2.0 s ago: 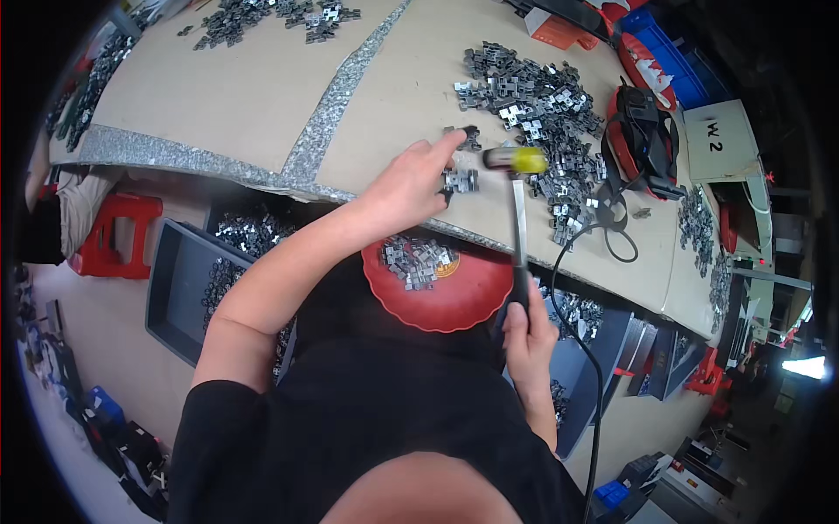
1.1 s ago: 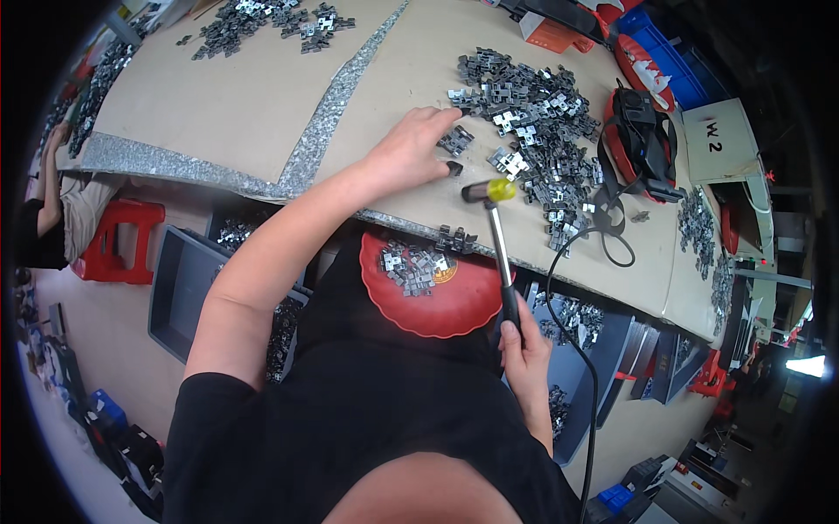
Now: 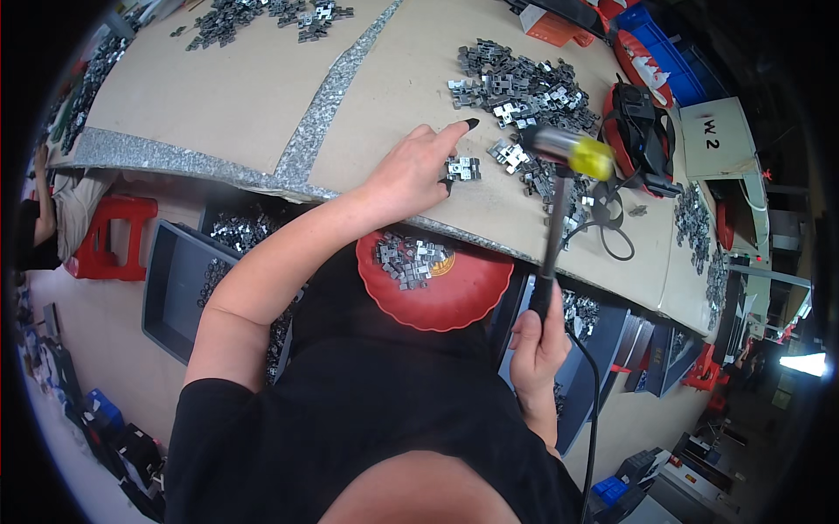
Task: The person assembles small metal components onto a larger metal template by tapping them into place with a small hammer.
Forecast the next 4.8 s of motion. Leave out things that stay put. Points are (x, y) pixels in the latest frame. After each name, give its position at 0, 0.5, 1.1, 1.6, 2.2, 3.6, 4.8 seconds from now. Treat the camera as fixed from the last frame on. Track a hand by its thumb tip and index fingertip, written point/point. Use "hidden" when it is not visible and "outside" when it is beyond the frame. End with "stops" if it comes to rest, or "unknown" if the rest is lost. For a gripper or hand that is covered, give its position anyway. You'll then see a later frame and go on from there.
small hammer with yellow and black head: (554, 238) (561, 235) (550, 244) (521, 235) (499, 233) (512, 237) (492, 239)
small metal hinge piece: (463, 169) (459, 217) (445, 276) (445, 276) (445, 276) hidden hidden
small metal hinge piece: hidden hidden (476, 154) (465, 160) (461, 171) hidden hidden
left hand: (435, 183)/(465, 129) (426, 228)/(469, 189) (463, 156)/(484, 143) (447, 181)/(461, 134) (446, 185)/(464, 131) (438, 179)/(464, 129) (416, 200)/(447, 140)
right hand: (529, 315)/(548, 278) (543, 302)/(556, 271) (535, 308)/(545, 279) (517, 301)/(527, 269) (505, 300)/(517, 271) (511, 307)/(521, 277) (501, 308)/(509, 275)

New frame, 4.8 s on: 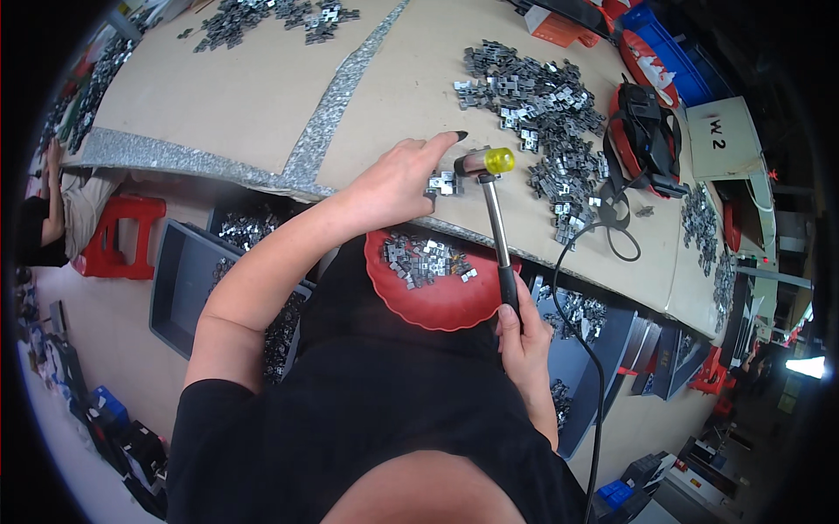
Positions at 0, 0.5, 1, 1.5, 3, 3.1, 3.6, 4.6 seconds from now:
small hammer with yellow and black head: (498, 238) (504, 240) (545, 242) (538, 237) (546, 233) (542, 231) (532, 233) (495, 237)
small metal hinge piece: (443, 183) (447, 182) (448, 223) (445, 290) stops
small metal hinge piece: hidden hidden (467, 93) (467, 93) (467, 93) (468, 95) (419, 139) (456, 178)
left hand: (422, 199)/(452, 140) (427, 200)/(454, 133) (419, 235)/(462, 178) (455, 168)/(485, 135) (446, 156)/(462, 116) (452, 119)/(460, 86) (411, 157)/(402, 125) (438, 190)/(457, 135)
right hand: (507, 308)/(516, 275) (505, 315)/(519, 280) (529, 317)/(542, 282) (532, 304)/(541, 272) (535, 302)/(546, 268) (531, 300)/(542, 267) (524, 299)/(534, 268) (505, 305)/(515, 276)

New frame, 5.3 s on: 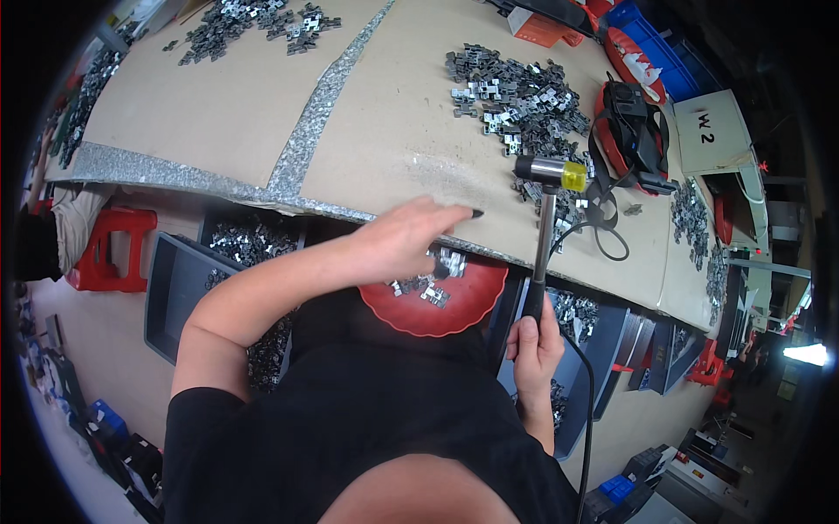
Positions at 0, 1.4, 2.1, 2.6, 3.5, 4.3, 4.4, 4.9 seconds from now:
small hammer with yellow and black head: (543, 249) (494, 244) (487, 248) (546, 245) (487, 238) (558, 251) (553, 248) (527, 241)
small metal hinge piece: (464, 101) (449, 192) (447, 190) (402, 303) (402, 303) (402, 303) hidden hidden
small metal hinge piece: hidden (493, 119) (493, 119) (491, 120) (443, 177) (433, 287) (432, 299) (432, 299)
small metal hinge piece: hidden (512, 142) (512, 142) (512, 142) (512, 142) (512, 142) (512, 142) (474, 165)
left hand: (427, 250)/(471, 214) (429, 206)/(450, 148) (429, 206)/(454, 148) (472, 140)/(481, 109) (430, 189)/(448, 140) (426, 260)/(467, 231) (462, 194)/(481, 162) (456, 159)/(472, 131)
right hand: (528, 320)/(537, 287) (501, 312)/(512, 280) (498, 320)/(505, 289) (529, 312)/(539, 281) (496, 306)/(504, 276) (540, 316)/(551, 286) (537, 313)/(548, 282) (525, 307)/(535, 278)

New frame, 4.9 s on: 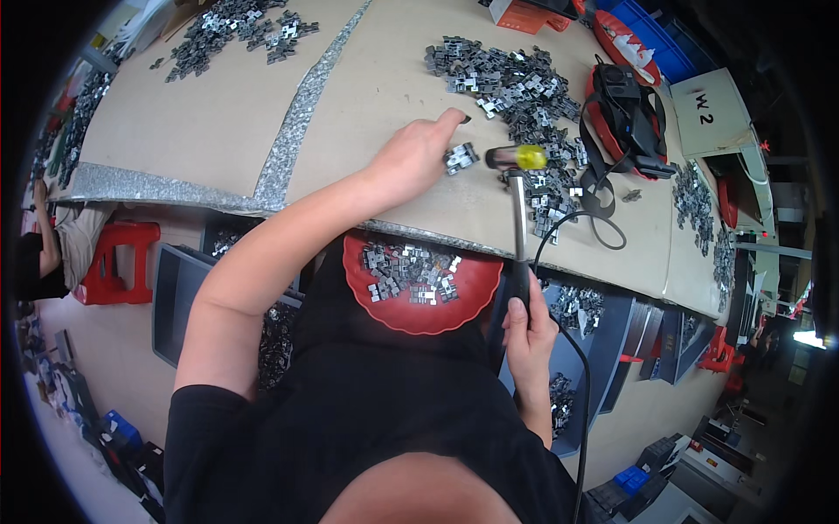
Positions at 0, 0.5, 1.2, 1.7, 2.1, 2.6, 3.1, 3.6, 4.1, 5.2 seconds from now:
small hammer with yellow and black head: (520, 233) (481, 230) (547, 201) (616, 187) (601, 140) (518, 62) (532, 158) (530, 136) (526, 188) (507, 235)
pile of metal hinge pieces: (523, 102) (523, 102) (523, 102) (519, 125) (509, 137) (447, 122) (448, 97) (456, 90) stops
small metal hinge piece: (460, 159) (434, 171) (428, 222) hidden hidden hidden hidden hidden hidden hidden
small metal hinge piece: hidden hidden hidden hidden hidden hidden hidden hidden (386, 112) (370, 203)
left hand: (443, 154)/(457, 125) (422, 185)/(440, 132) (409, 230)/(446, 183) (523, 72)/(538, 57) (536, 91)/(545, 84) (474, 65)/(496, 56) (347, 127)/(344, 97) (369, 152)/(380, 113) (364, 126)/(392, 95) (371, 210)/(378, 179)
right hand: (521, 302)/(530, 272) (493, 299)/(502, 268) (504, 276)/(515, 249) (567, 221)/(585, 206) (562, 179)/(567, 170) (496, 119)/(502, 104) (473, 230)/(480, 202) (497, 199)/(501, 178) (490, 260)/(494, 238) (477, 304)/(483, 284)

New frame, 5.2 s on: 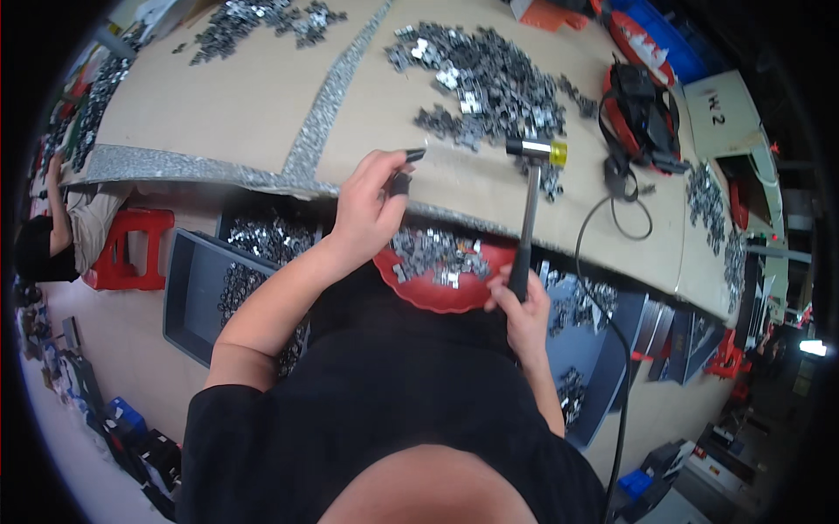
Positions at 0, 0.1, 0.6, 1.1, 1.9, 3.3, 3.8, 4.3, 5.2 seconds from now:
small hammer with yellow and black head: (528, 223) (526, 225) (530, 243) (533, 233) (527, 235) (537, 236) (541, 246) (510, 233) (546, 232)
small metal hinge piece: (399, 185) (395, 229) hidden hidden hidden hidden hidden hidden hidden
small metal hinge piece: hidden hidden (475, 257) (453, 185) (471, 179) hidden hidden hidden hidden
small metal hinge piece: hidden hidden hidden hidden hidden (454, 165) (469, 178) (468, 176) (455, 237)
left hand: (399, 192)/(408, 162) (392, 233)/(406, 213) (448, 280)/(471, 272) (434, 203)/(449, 158) (448, 200)/(461, 144) (427, 150)/(467, 129) (448, 198)/(454, 144) (455, 196)/(468, 137) (440, 236)/(479, 204)
right hand: (499, 289)/(504, 270) (497, 287)/(502, 270) (500, 301)/(506, 283) (518, 298)/(523, 280) (526, 310)/(542, 274) (530, 304)/(543, 272) (533, 311)/(545, 281) (520, 301)/(532, 267) (537, 305)/(548, 273)

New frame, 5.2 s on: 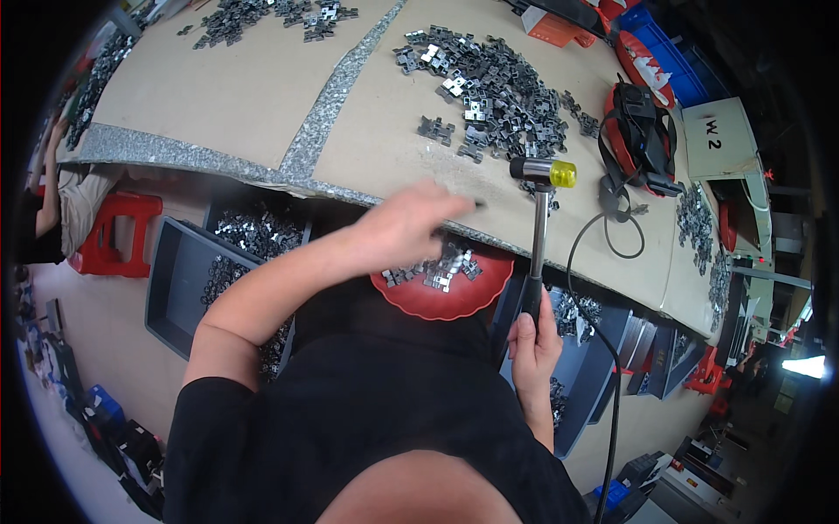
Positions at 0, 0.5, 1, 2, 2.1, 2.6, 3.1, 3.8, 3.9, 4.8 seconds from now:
small hammer with yellow and black head: (539, 246) (534, 250) (523, 244) (494, 239) (533, 250) (532, 246) (494, 241) (495, 242) (514, 240) (526, 239)
small metal hinge piece: (437, 130) (437, 130) (437, 130) (459, 179) (462, 205) hidden hidden hidden hidden hidden
small metal hinge piece: hidden hidden hidden hidden (474, 144) (469, 143) (451, 172) (461, 183) (467, 183) hidden
left hand: (433, 244)/(474, 214) (442, 162)/(451, 155) (419, 192)/(441, 134) (438, 197)/(457, 138) (433, 215)/(462, 163) (453, 160)/(464, 122) (422, 182)/(427, 156) (445, 197)/(464, 141) (442, 197)/(461, 140) (452, 122)/(470, 99)
right hand: (526, 318)/(538, 286) (525, 316)/(538, 287) (518, 313)/(529, 281) (501, 313)/(511, 280) (518, 319)/(530, 286) (523, 313)/(535, 282) (499, 307)/(510, 273) (501, 311)/(513, 281) (513, 314)/(528, 280) (517, 307)/(533, 274)

